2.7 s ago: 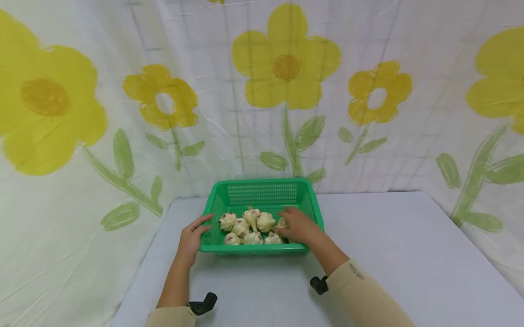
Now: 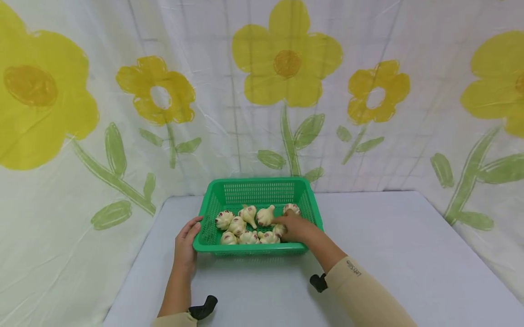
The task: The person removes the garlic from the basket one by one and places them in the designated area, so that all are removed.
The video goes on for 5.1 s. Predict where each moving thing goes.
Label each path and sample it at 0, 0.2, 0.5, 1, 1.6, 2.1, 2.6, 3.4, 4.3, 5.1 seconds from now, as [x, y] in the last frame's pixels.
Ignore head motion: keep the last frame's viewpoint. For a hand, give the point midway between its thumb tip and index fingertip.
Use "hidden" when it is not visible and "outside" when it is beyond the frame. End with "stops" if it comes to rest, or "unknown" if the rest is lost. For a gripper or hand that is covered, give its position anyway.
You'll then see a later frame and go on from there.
white garlic bulb with purple streaks: [279, 229] [280, 229] [279, 225] [279, 214] [293, 206] [296, 206] [299, 202] [335, 197] [344, 213] [339, 217]
right hand: [272, 230] [272, 229] [273, 225] [273, 212] [287, 202] [292, 201] [296, 197] [335, 193] [345, 210] [340, 213]

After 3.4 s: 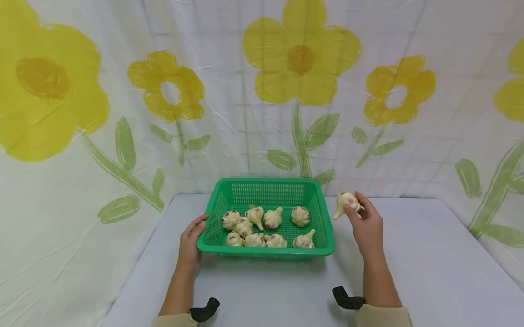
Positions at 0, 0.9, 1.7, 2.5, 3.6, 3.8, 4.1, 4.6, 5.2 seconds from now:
white garlic bulb with purple streaks: [347, 203] [356, 219] [351, 223] stops
right hand: [348, 198] [358, 216] [352, 219] [352, 219] [351, 220] [351, 219] [353, 216] [345, 200] [295, 212]

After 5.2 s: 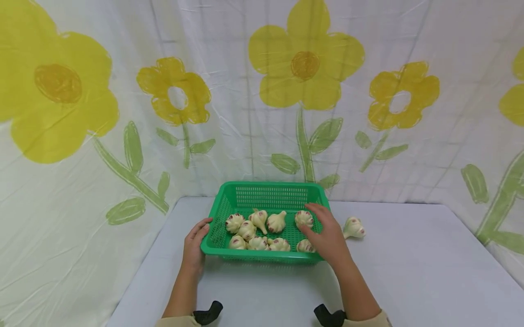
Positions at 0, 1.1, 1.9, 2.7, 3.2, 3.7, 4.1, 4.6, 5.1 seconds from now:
white garlic bulb with purple streaks: [305, 246] hidden [292, 241] [292, 238] [290, 235] [289, 233] [289, 230] stops
right hand: [299, 215] [281, 241] [283, 243] [281, 239] [279, 237] [279, 233] stops

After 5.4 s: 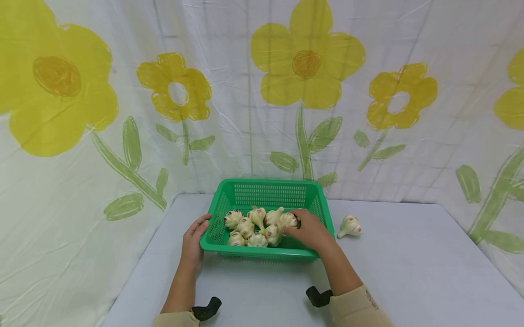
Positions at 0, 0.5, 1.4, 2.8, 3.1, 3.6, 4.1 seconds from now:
white garlic bulb with purple streaks: [288, 222] [289, 217] [299, 209] [368, 204] [373, 210] [371, 216] [367, 219]
right hand: [280, 221] [283, 215] [293, 206] [366, 198] [371, 204] [370, 211] [366, 215]

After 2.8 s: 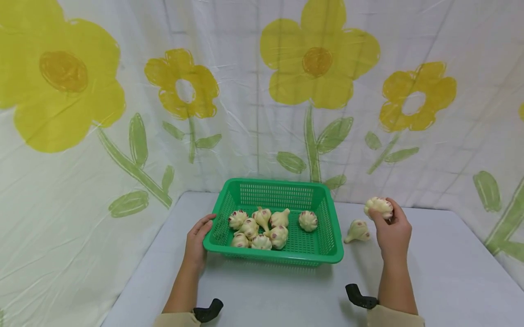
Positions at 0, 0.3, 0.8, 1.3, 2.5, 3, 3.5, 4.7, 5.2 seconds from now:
white garlic bulb with purple streaks: [378, 209] [383, 215] [380, 221] [376, 224] [378, 230] stops
right hand: [376, 203] [381, 209] [380, 216] [375, 220] [379, 226] [378, 226] stops

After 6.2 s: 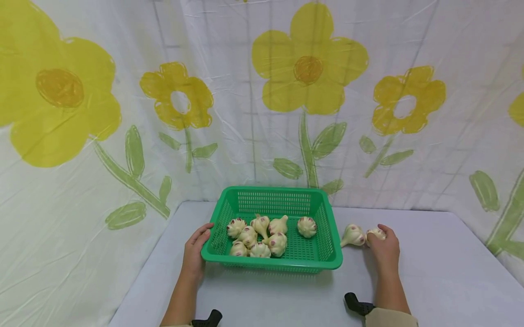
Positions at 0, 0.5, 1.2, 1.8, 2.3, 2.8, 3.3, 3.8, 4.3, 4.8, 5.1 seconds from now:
right hand: [373, 230] [373, 230] [380, 218] [365, 205] [324, 207] [290, 221] [281, 236] [277, 243] [270, 247] [272, 253] [274, 251]

